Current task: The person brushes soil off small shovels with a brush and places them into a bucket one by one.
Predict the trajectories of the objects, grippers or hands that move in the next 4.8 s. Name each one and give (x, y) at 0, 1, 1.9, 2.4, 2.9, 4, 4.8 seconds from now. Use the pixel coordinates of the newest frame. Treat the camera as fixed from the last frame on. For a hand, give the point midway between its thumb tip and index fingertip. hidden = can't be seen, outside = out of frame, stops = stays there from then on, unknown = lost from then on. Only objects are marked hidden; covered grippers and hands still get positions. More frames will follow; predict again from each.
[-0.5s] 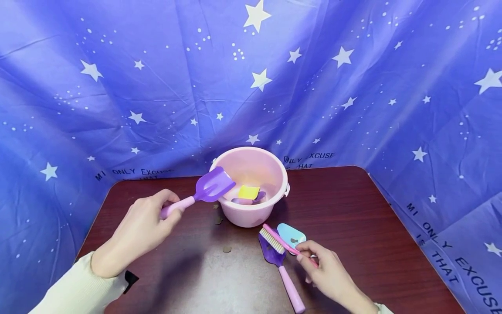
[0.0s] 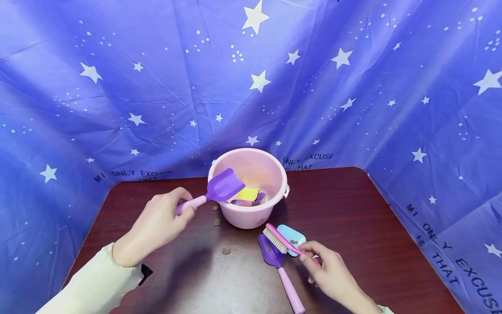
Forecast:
purple shovel with pink handle: (216, 192) (226, 185) (237, 195) (244, 194) stops
pink brush with white bristles: (287, 244) (287, 243) (286, 243) (286, 242) (288, 242) (294, 238) (299, 236)
left hand: (196, 206) (221, 190) (235, 189) (237, 192) (232, 203) (228, 233) (239, 265)
right hand: (305, 255) (305, 256) (304, 256) (304, 255) (307, 253) (314, 250) (319, 247)

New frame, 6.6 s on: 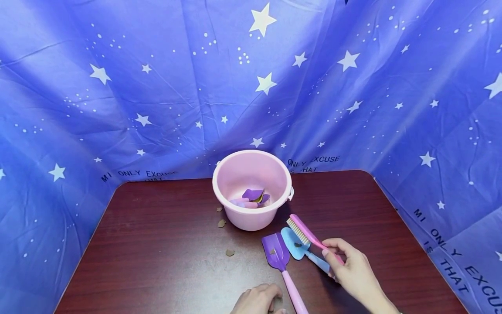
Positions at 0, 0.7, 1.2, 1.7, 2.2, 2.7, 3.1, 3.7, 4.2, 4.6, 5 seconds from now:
purple shovel with pink handle: (282, 266) (282, 266) (282, 266) (280, 266) (276, 267) (275, 267) (274, 267) (272, 267) (267, 273) (266, 274) (264, 277)
left hand: (289, 306) (304, 308) (309, 309) (307, 306) (297, 305) (284, 295) (282, 293) (273, 295) (264, 300) (256, 298) (252, 299)

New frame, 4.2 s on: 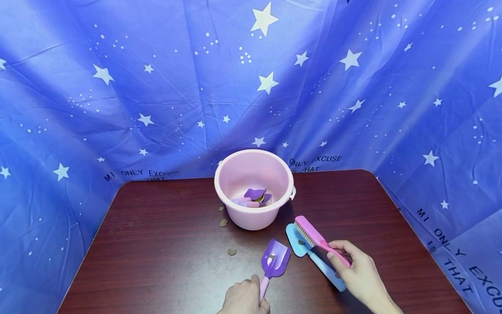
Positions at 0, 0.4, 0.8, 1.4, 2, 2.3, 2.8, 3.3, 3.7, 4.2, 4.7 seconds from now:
purple shovel with pink handle: (269, 272) (268, 274) (266, 276) (258, 279) (246, 273) (244, 271) stops
pink brush with white bristles: (318, 238) (318, 238) (317, 238) (315, 239) (310, 240) (304, 241) (286, 248) (272, 255) (262, 263) (258, 266) (262, 261)
left hand: (265, 299) (258, 298) (254, 298) (246, 297) (236, 291) (234, 289) (233, 286) (234, 285) (235, 285) (234, 287) (232, 287)
right hand: (336, 253) (336, 253) (335, 252) (333, 253) (328, 253) (323, 254) (305, 261) (291, 268) (280, 276) (275, 281) (280, 275)

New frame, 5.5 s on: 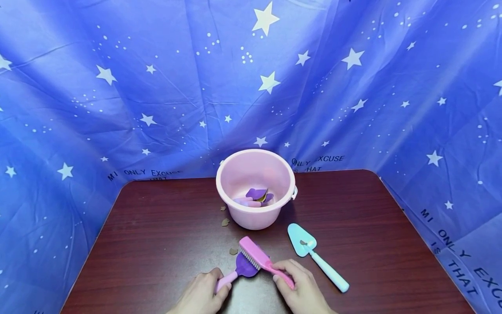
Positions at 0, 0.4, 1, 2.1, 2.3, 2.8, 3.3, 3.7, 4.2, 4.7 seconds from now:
purple shovel with pink handle: (241, 270) (241, 269) (241, 269) (239, 270) (239, 271) (239, 271) (238, 271) (239, 267) (240, 262) (243, 261)
pink brush with white bristles: (262, 259) (256, 270) (262, 262) (271, 253) (259, 262) (258, 264) (269, 255) (280, 247) (276, 257) (266, 268)
right hand: (279, 274) (273, 285) (279, 277) (286, 267) (276, 276) (275, 279) (286, 269) (297, 261) (293, 269) (283, 280)

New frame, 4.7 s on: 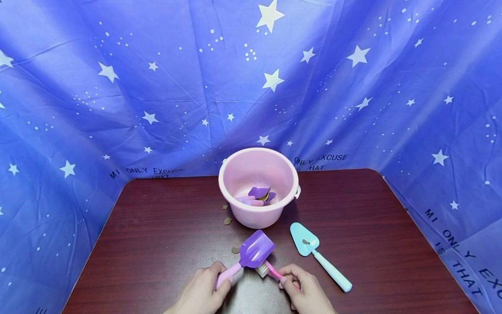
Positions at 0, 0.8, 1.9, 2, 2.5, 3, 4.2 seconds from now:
pink brush with white bristles: (269, 268) (266, 272) (283, 251) (283, 251) (269, 271) (267, 272) (291, 248)
right hand: (286, 280) (282, 281) (303, 264) (303, 264) (286, 281) (285, 284) (312, 262)

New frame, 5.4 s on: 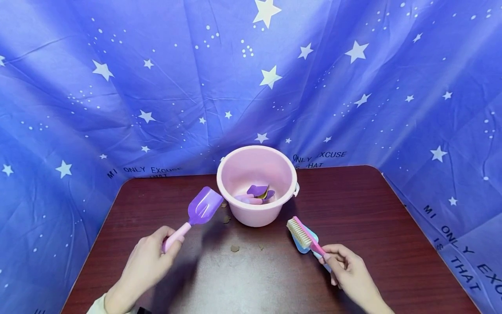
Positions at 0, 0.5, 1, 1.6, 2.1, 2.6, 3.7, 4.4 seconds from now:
purple shovel with pink handle: (195, 219) (183, 202) (202, 191) (233, 183) (247, 189) (248, 190) (259, 191) (259, 191)
pink brush with white bristles: (307, 238) (312, 237) (315, 236) (317, 236) (316, 236) (315, 235) (324, 231) (329, 230)
left hand: (185, 241) (172, 223) (189, 210) (223, 198) (234, 195) (238, 191) (249, 194) (238, 190)
right hand: (331, 254) (336, 252) (339, 252) (340, 252) (340, 252) (339, 250) (347, 247) (352, 246)

